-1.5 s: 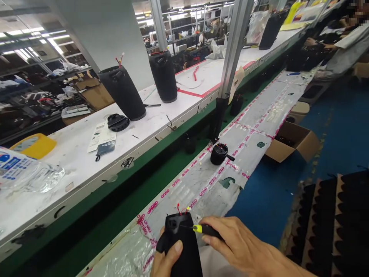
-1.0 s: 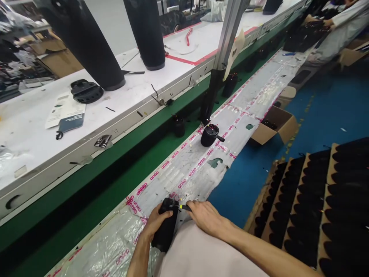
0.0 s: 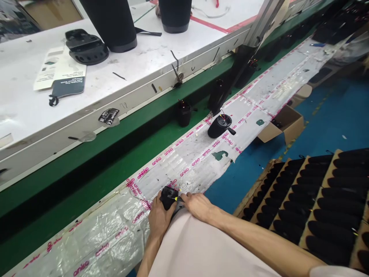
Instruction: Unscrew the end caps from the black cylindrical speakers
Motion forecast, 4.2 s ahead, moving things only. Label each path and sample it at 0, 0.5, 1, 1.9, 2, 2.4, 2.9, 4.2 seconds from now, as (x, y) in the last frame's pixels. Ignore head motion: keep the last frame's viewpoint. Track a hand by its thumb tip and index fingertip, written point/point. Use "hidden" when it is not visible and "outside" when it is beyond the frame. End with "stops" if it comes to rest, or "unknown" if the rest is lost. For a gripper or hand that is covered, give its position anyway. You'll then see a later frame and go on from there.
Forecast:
black and yellow utility knife: (179, 199) (179, 200) (177, 199) (179, 198) (178, 199) (178, 199) (177, 199) (186, 193)
right hand: (182, 206)/(183, 200) (182, 208)/(183, 201) (180, 210)/(181, 203) (181, 208)/(183, 201) (181, 208)/(183, 201) (181, 209)/(182, 201) (179, 208)/(181, 202) (188, 197)/(189, 196)

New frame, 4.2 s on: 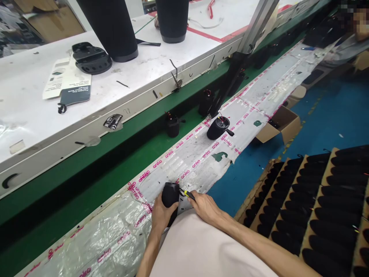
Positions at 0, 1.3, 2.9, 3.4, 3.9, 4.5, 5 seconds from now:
left hand: (175, 201)/(163, 190) (178, 203)/(168, 190) (181, 203)/(169, 191) (180, 202)/(169, 192) (175, 204)/(161, 193) (178, 209)/(167, 193) (179, 208)/(167, 192)

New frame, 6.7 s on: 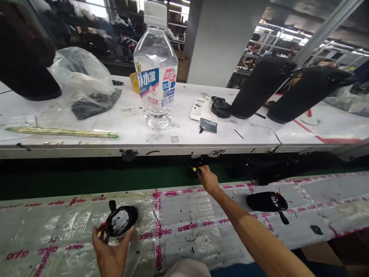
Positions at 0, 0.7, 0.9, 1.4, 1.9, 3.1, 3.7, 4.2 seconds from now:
black and yellow utility knife: (197, 171) (248, 222) (249, 253) (233, 270) (234, 269) (229, 269) (230, 267) (230, 272)
black cylindrical speaker: (199, 164) outside hidden hidden hidden outside outside outside
left hand: (131, 224)/(97, 224) (225, 254)/(214, 211) (221, 261)/(208, 223) (218, 271)/(201, 229) (224, 270)/(206, 230) (214, 264)/(186, 221) (216, 266)/(194, 222) (218, 272)/(194, 223)
right hand: (195, 174)/(197, 168) (244, 235)/(234, 221) (255, 265)/(242, 247) outside/(232, 266) outside/(235, 267) outside/(238, 273) (241, 274)/(236, 266) outside/(240, 276)

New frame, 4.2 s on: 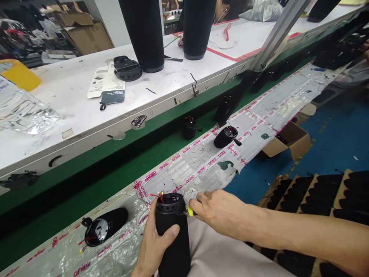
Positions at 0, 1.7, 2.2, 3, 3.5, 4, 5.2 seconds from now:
black and yellow utility knife: (191, 212) (204, 223) (194, 208) (189, 207) (188, 211) (185, 207) (186, 206)
black cylindrical speaker: (173, 234) (180, 226) (175, 233) (175, 232) (175, 235) (174, 233) (173, 229)
left hand: (177, 220)/(160, 195) (162, 218)/(161, 195) (173, 214)/(162, 196) (178, 215)/(160, 194) (180, 217)/(164, 197) (173, 214)/(163, 195) (164, 210)/(162, 197)
right hand: (202, 209)/(198, 210) (197, 246)/(184, 215) (193, 218)/(189, 209) (196, 204)/(192, 205) (205, 206)/(194, 209) (183, 211)/(185, 204) (184, 213)/(187, 209)

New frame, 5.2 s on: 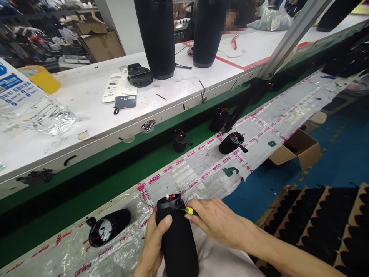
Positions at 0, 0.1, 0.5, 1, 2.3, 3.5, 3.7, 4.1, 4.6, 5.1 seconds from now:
black and yellow utility knife: (191, 211) (190, 212) (189, 213) (187, 216) (188, 223) (187, 219) (186, 219) (186, 220) (188, 222) (180, 223)
black cylindrical speaker: (177, 235) (177, 236) (174, 235) (172, 234) (170, 234) (175, 235) (175, 235) (174, 236) (169, 236) (167, 241)
left hand: (169, 213)/(167, 200) (170, 213)/(166, 198) (172, 213)/(163, 200) (173, 213)/(159, 201) (169, 221)/(157, 202) (162, 216)/(160, 204) (164, 216)/(160, 202) (164, 215)/(160, 202) (170, 219)/(158, 204) (148, 216)/(154, 210)
right hand: (189, 218)/(191, 214) (188, 218)/(192, 215) (189, 220)/(191, 216) (187, 223)/(190, 220) (189, 228)/(190, 224) (185, 228)/(188, 225) (185, 227)/(188, 225) (186, 229)/(188, 225) (188, 229)/(192, 228) (177, 228)/(179, 227)

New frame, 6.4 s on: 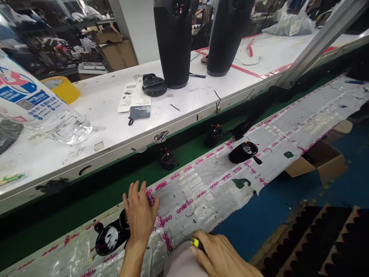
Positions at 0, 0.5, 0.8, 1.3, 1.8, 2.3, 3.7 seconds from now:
black and yellow utility knife: (198, 244) (217, 234) (236, 213) (231, 231) (232, 239) (222, 240) (211, 247)
black cylindrical speaker: (167, 158) (165, 154) (191, 204) (193, 227) (194, 231) (194, 242) (190, 247)
left hand: (157, 192)/(146, 181) (173, 156)/(163, 147) (174, 193)/(169, 176) (170, 214)/(162, 192) (161, 211)/(167, 203) (173, 212)/(169, 205) (181, 210)/(174, 203)
right hand: (196, 250)/(194, 246) (214, 234)/(212, 233) (226, 209)/(221, 210) (225, 230)/(214, 212) (224, 228)/(214, 223) (209, 246)/(211, 237) (205, 257)/(206, 264)

